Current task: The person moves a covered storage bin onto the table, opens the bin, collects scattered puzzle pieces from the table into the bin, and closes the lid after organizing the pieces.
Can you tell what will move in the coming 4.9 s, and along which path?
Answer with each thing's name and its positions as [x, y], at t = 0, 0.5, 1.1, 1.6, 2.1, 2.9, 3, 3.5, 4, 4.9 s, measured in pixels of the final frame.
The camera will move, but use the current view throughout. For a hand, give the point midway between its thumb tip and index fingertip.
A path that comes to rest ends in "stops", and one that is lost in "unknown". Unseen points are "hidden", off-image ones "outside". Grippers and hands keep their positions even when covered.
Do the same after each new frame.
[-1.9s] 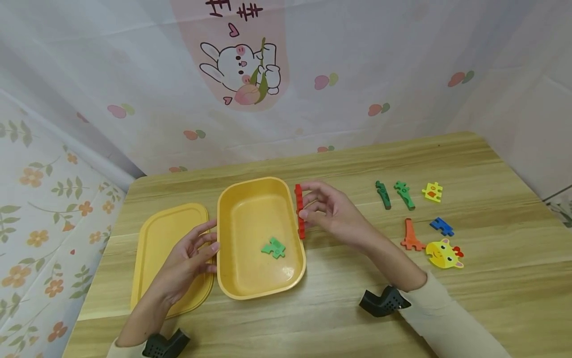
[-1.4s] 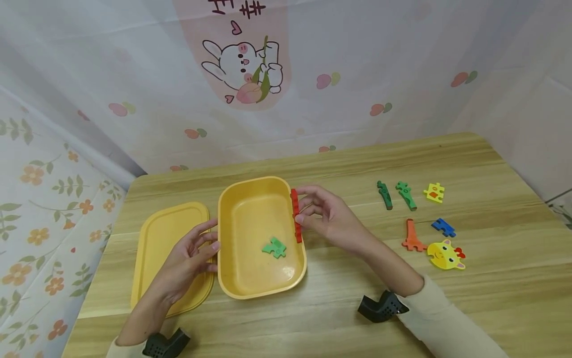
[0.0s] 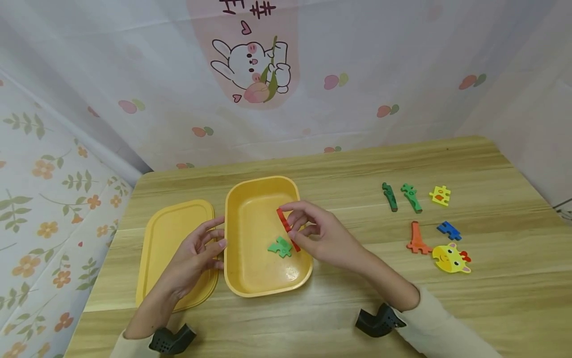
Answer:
long red puzzle piece: [289, 230] [281, 237] [279, 249] [268, 273] stops
right hand: [287, 224] [277, 238] [276, 250] [279, 245] [288, 233] [320, 210] [325, 208] [349, 197] [380, 191] [392, 194]

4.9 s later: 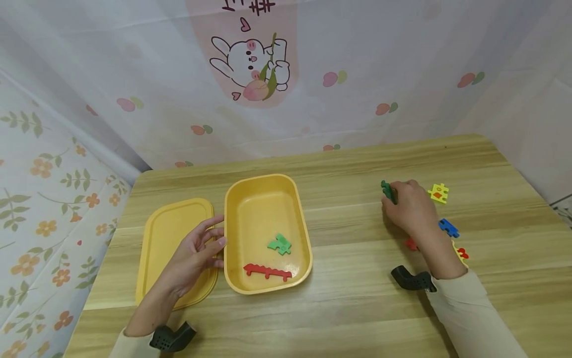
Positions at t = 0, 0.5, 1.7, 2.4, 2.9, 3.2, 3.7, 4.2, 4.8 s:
dark green puzzle piece: [389, 192] [388, 192] [379, 186] [372, 184] [368, 184] [365, 188] [360, 189] [354, 191] [345, 195]
right hand: [391, 192] [391, 193] [383, 186] [375, 184] [372, 184] [368, 183] [362, 182] [356, 184] [347, 187]

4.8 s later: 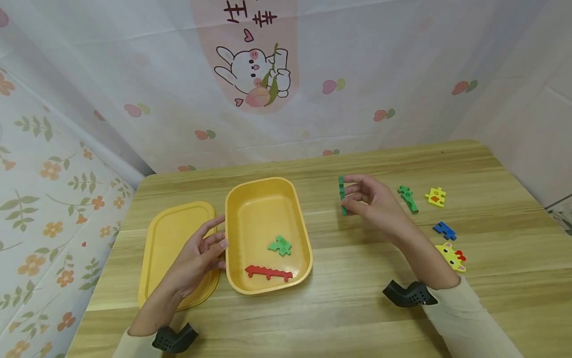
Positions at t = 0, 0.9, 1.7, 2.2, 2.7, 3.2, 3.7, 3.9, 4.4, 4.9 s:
dark green puzzle piece: [343, 196] [322, 208] [306, 221] [300, 228] [294, 233] [289, 236] [287, 241] [287, 242] [274, 263] [274, 263]
right hand: [346, 190] [324, 204] [306, 217] [300, 224] [295, 232] [291, 240] [290, 245] [290, 247] [291, 247] [295, 242]

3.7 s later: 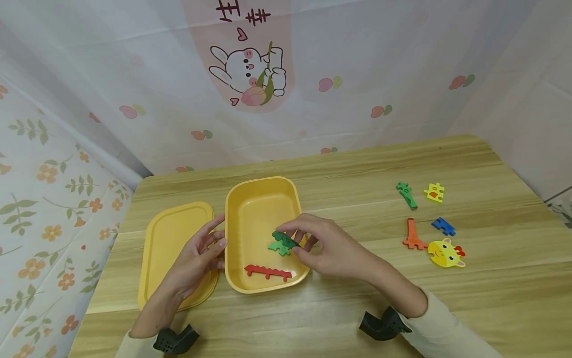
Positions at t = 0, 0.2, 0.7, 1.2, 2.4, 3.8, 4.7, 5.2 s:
dark green puzzle piece: [286, 240] [286, 241] [273, 262] stops
right hand: [288, 244] [288, 246] [289, 246] [293, 241] [325, 209] [395, 235] [410, 241] [409, 238]

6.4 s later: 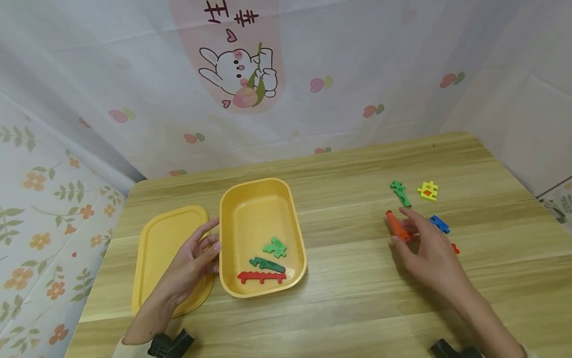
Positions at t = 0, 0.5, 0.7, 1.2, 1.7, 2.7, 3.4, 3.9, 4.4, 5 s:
orange puzzle piece: [399, 228] [397, 226] [393, 222] [380, 212] [373, 203] [362, 193] [350, 196] [338, 204] [327, 210] [312, 220]
right hand: [400, 225] [402, 224] [398, 220] [384, 212] [375, 210] [364, 195] [353, 199] [341, 206] [330, 213] [315, 224]

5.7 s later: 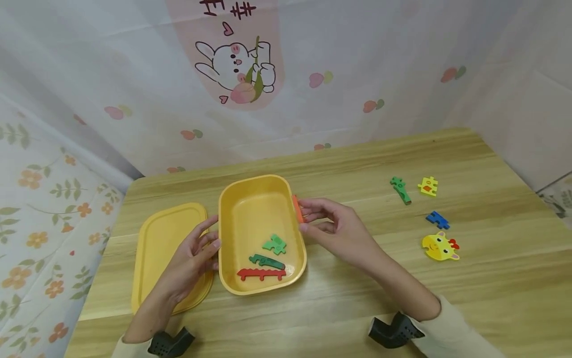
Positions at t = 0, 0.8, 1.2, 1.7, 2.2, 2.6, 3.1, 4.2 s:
orange puzzle piece: [299, 211] [280, 259] stops
right hand: [300, 216] [293, 232] [300, 227] [308, 222] [321, 213] [343, 197] [359, 189] [394, 190]

